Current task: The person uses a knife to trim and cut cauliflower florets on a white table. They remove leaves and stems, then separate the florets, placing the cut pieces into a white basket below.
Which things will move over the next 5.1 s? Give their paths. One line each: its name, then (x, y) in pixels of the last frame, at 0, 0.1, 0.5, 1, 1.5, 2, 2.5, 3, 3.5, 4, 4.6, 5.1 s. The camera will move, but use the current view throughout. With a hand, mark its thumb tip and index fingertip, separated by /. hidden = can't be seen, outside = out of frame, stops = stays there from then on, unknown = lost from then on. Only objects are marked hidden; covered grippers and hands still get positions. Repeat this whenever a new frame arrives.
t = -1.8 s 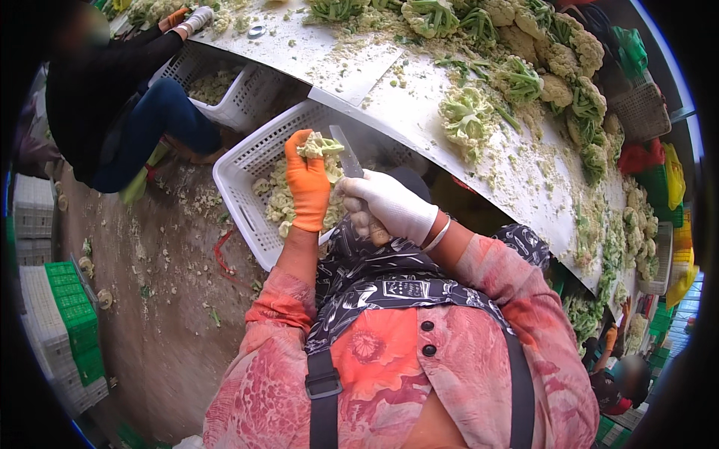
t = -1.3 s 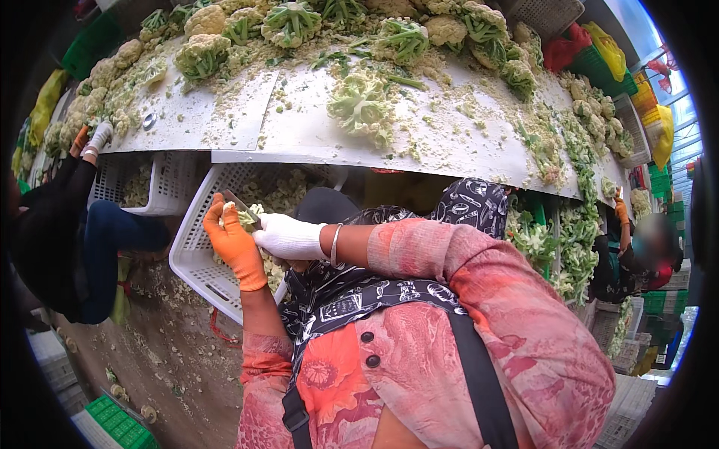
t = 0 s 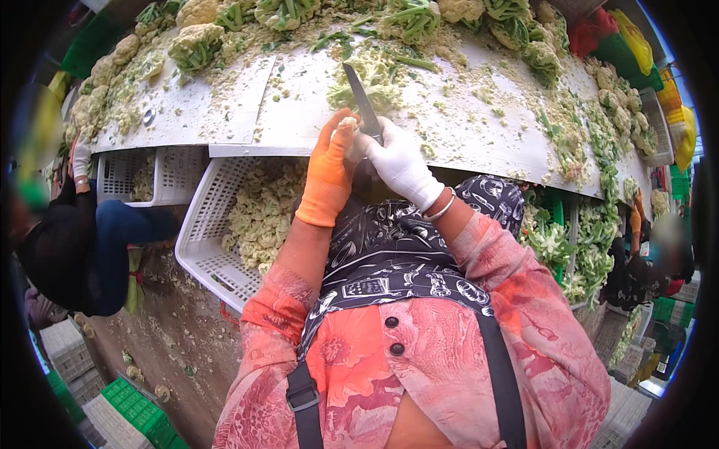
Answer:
knife: (366, 110) (364, 109) (311, 165) (279, 189) (257, 203) (367, 137) (397, 91) (399, 98) (388, 84) (411, 84) (376, 116) (379, 108)
round cauliflower floret: (349, 131) (331, 138) (290, 163) (251, 187) (237, 194) hidden hidden hidden hidden hidden hidden hidden
left hand: (333, 125)/(344, 116) (308, 122)/(329, 114) (255, 152)/(289, 135) (248, 184)/(240, 166) (238, 195)/(217, 183) (287, 146)/(282, 132) (363, 103)/(348, 75) (361, 107)/(353, 77) (358, 107)/(360, 87) (358, 105)/(350, 81) (359, 102)/(346, 84) (357, 102)/(345, 82)
right hand: (363, 135)/(366, 131) (354, 144)/(357, 136) (329, 189)/(330, 177) (293, 206)/(299, 206) (274, 222)/(286, 229) (372, 168)/(368, 163) (410, 109)/(411, 106) (416, 112)/(417, 117) (415, 96)/(412, 96) (414, 106)/(414, 108) (375, 132)/(377, 137) (380, 128)/(383, 136)

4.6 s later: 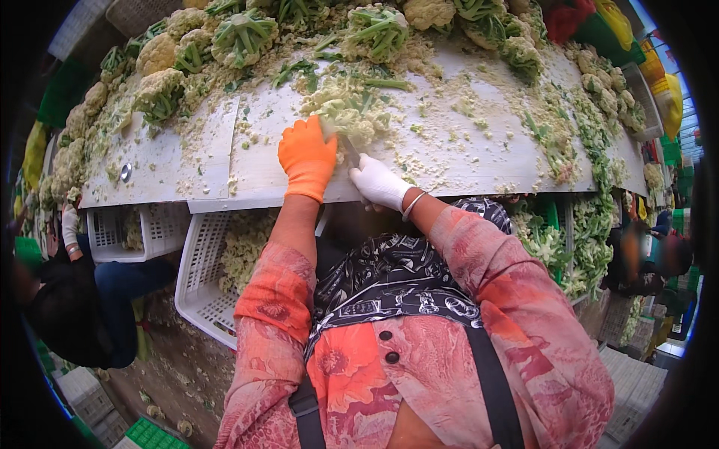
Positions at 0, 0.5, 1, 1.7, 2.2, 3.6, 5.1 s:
knife: (349, 152) (352, 144) (359, 137) (331, 139) (322, 144) (303, 150) (355, 124)
partly trimmed cauliflower head: (351, 114) (348, 115) (346, 121) (308, 127) (307, 119) (294, 139) (339, 147)
left hand: (330, 137)/(314, 120) (328, 138)/(313, 118) (325, 134)/(332, 119) (294, 139)/(281, 137) (292, 140)/(280, 127) (286, 158)/(270, 149) (339, 160)/(325, 136)
right hand: (351, 170)/(354, 173) (356, 165)/(360, 172) (374, 153)/(374, 157) (342, 156)/(344, 158) (327, 166)/(333, 171) (316, 172)/(321, 175) (348, 148)/(347, 147)

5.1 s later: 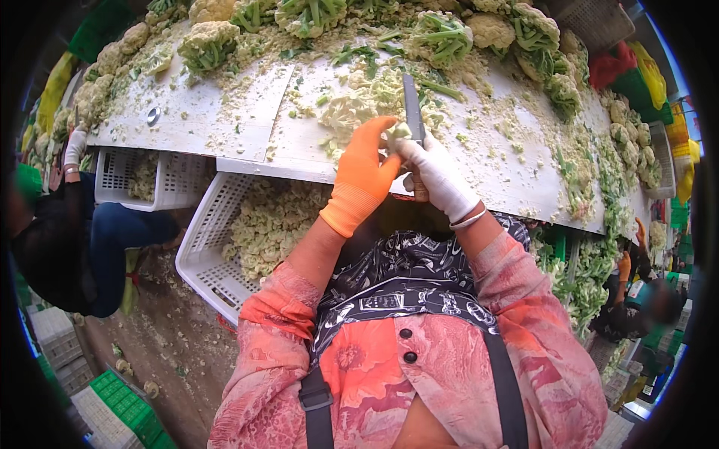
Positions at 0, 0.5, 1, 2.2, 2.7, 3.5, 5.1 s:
knife: (413, 118) (564, 245) (510, 146) (249, 197) (245, 184) (346, 148) (270, 205)
large cauliflower floret: (343, 114) (359, 106) (285, 122) (240, 242) (242, 230) hidden hidden
branched cauliflower floret: hidden hidden hidden hidden (342, 173) (321, 174) (267, 206)
left hand: (391, 148)/(382, 122) (352, 128)/(333, 89) (274, 109)/(271, 110) (239, 236)/(238, 226) (226, 229)/(223, 227) (264, 184)/(284, 166) (253, 204)/(247, 190)
right hand: (404, 139)/(398, 138) (551, 252)/(554, 249) (495, 174)/(500, 157) (245, 246)/(250, 218) (237, 229)/(241, 211) (336, 173)/(338, 176) (293, 229)/(306, 236)

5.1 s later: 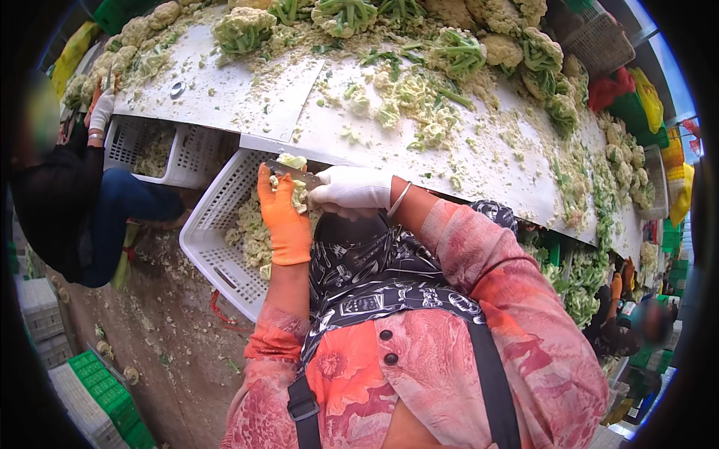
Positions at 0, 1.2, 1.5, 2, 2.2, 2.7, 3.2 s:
knife: (299, 176) (354, 63) (326, 80) (378, 91) (392, 103) (321, 141) (322, 179)
small cauliflower floret: (357, 99) (308, 130) (299, 137) hidden hidden hidden hidden
pale cauliflower floret: (389, 116) hidden hidden hidden (390, 112) (290, 158) (283, 181)
left hand: (278, 177)/(272, 165) (266, 194)/(266, 186) (267, 190)/(266, 184) (259, 205)/(257, 198) (274, 185)/(273, 177) (265, 149)/(293, 132) (269, 167)/(285, 150)
right hand: (318, 201)/(329, 210) (360, 82)/(364, 79) (333, 102)/(339, 92) (365, 112)/(378, 93) (388, 120)/(401, 104) (330, 168)/(330, 158) (343, 196)/(340, 192)

